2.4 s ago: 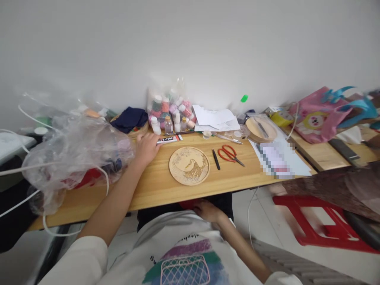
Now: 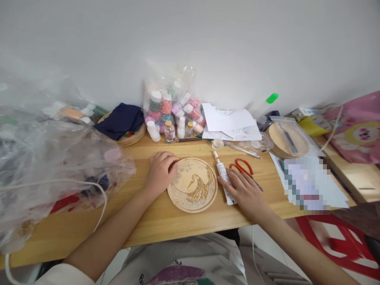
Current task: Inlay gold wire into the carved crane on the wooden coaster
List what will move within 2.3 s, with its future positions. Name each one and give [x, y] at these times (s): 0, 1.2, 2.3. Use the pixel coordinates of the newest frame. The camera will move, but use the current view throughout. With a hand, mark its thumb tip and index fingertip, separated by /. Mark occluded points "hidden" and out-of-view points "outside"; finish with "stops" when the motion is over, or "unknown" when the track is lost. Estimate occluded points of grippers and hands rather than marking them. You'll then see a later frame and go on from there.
left hand: [176, 162]/[179, 162] [172, 157]/[175, 159] [185, 166]/[184, 170]
right hand: [230, 185]/[219, 176] [207, 146]/[206, 149] [200, 164]/[201, 164]

